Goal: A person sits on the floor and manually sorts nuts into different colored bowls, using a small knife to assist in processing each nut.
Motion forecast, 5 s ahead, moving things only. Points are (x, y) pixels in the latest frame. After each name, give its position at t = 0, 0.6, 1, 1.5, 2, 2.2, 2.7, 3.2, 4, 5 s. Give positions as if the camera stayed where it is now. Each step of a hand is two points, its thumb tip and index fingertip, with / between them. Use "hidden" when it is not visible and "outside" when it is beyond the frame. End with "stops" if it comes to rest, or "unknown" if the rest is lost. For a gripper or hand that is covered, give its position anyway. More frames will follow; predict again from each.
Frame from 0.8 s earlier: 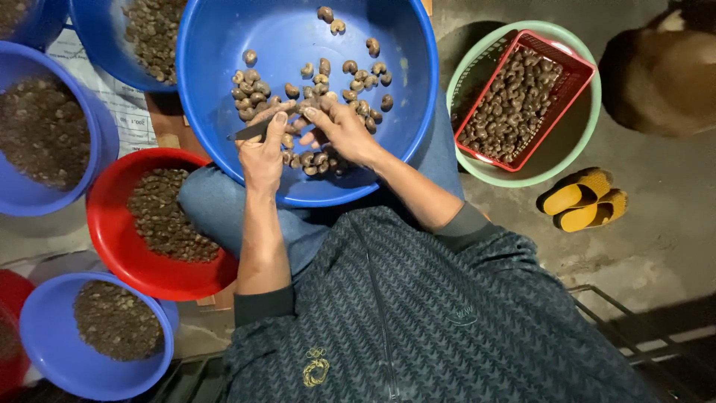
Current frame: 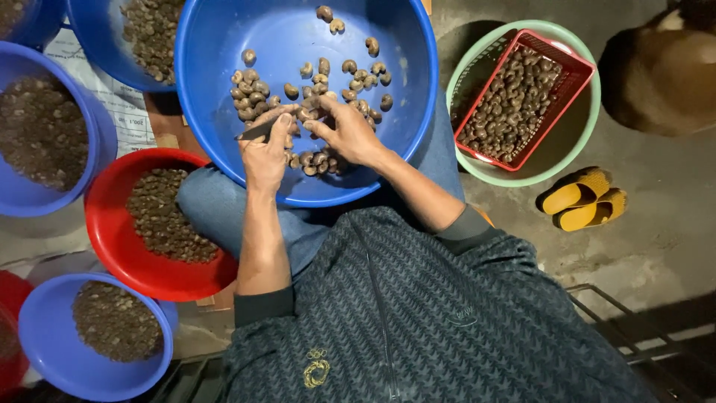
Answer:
small dark knife: (260, 130) (257, 130) (257, 131) (258, 135) (250, 135) (253, 134) (248, 133) (226, 133) (220, 136) (235, 140)
brown cashew nut: (309, 112) (306, 111) (304, 111) (302, 111) (297, 110) (299, 109) (334, 93) hidden hidden hidden
left hand: (286, 117)/(289, 109) (284, 119)/(288, 110) (282, 118)/(289, 108) (288, 117)/(293, 109) (280, 121)/(285, 108) (280, 121)/(287, 110) (275, 117)/(279, 107) (248, 116)/(250, 103) (238, 122)/(239, 110) (261, 126)/(263, 109)
right hand: (310, 122)/(312, 109) (311, 123)/(313, 115) (312, 117)/(306, 116) (308, 112)/(295, 104) (300, 115)/(288, 101) (301, 115)/(290, 103) (338, 107)/(325, 93) (526, 74)/(536, 57) (285, 133)/(277, 123) (280, 124)/(279, 97)

